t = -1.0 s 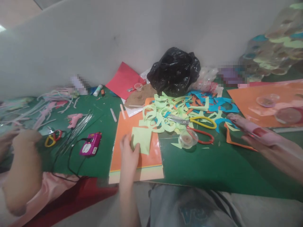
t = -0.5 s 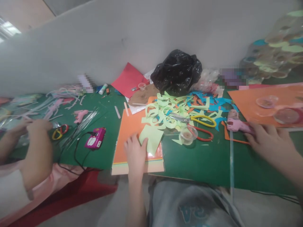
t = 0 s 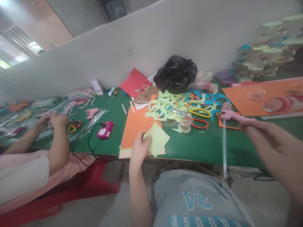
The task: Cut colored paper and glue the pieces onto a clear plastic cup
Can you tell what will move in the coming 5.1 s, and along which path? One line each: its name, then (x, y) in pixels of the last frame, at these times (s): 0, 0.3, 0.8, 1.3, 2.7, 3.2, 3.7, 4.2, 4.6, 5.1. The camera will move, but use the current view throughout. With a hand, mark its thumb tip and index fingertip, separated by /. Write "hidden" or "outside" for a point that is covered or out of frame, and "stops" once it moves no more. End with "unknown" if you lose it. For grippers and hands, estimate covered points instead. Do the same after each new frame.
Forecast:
light green paper piece: (157, 139) (170, 149) (192, 152) (199, 151) (196, 147) (194, 141) (190, 144) (190, 146) (194, 153) (198, 157)
large pink glue gun: (233, 116) (239, 119) stops
left hand: (150, 137)/(149, 135) (163, 140)/(160, 138) (201, 150)/(192, 146) (194, 146)/(187, 148) (181, 141)/(186, 139) (184, 138)/(180, 126) (192, 141)/(191, 141) (190, 139)/(188, 144) (192, 144)/(192, 148) (194, 145)/(189, 153)
right hand: (247, 131)/(241, 126) (187, 155)/(181, 148) (190, 147)/(186, 148) (197, 151)/(192, 148) (200, 141)/(192, 138) (197, 141)/(192, 127) (195, 144)/(189, 136) (193, 144)/(194, 146) (192, 143)/(192, 144) (194, 142)/(193, 145)

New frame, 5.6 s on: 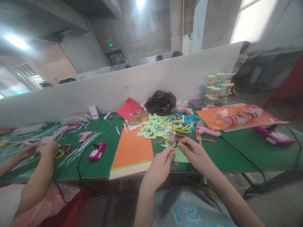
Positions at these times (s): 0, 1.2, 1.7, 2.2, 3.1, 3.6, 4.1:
light green paper piece: (179, 155) (171, 152) (172, 158) (169, 155) (163, 150) (151, 144) (143, 142)
left hand: (174, 152)/(176, 159) (164, 149)/(165, 157) (172, 154)/(172, 159) (165, 151)/(165, 156) (163, 148)/(160, 145) (151, 140)/(149, 142) (146, 142)/(144, 143)
right hand: (178, 143)/(180, 148) (175, 149)/(178, 156) (173, 153)/(175, 161) (170, 152)/(181, 162) (169, 152)/(179, 160) (185, 135)/(185, 136) (181, 137)/(182, 133)

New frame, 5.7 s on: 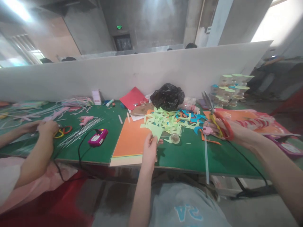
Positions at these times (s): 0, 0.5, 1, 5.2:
light green paper piece: (155, 131) (169, 129) (175, 131) (184, 141)
left hand: (159, 135)/(158, 133) (173, 136)/(170, 135) (177, 138)/(172, 140) (183, 143)/(180, 149)

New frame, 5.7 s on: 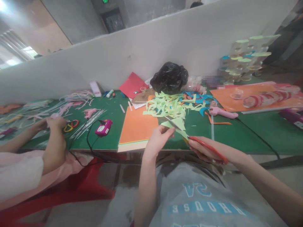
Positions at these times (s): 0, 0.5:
light green paper piece: (176, 125) (155, 123)
large scissors with red and yellow handles: (191, 138) (167, 132)
left hand: (175, 128)/(172, 134) (158, 124)/(156, 132)
right hand: (186, 143)/(195, 151) (158, 133)/(172, 140)

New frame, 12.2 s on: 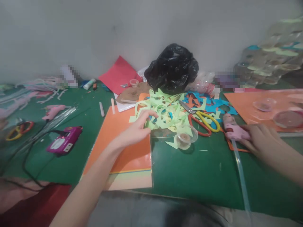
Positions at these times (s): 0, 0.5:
large pink glue gun: (234, 130) (271, 155)
left hand: (146, 133)/(157, 120) (188, 181)/(193, 147)
right hand: (237, 139)/(240, 130) (220, 224)/(187, 205)

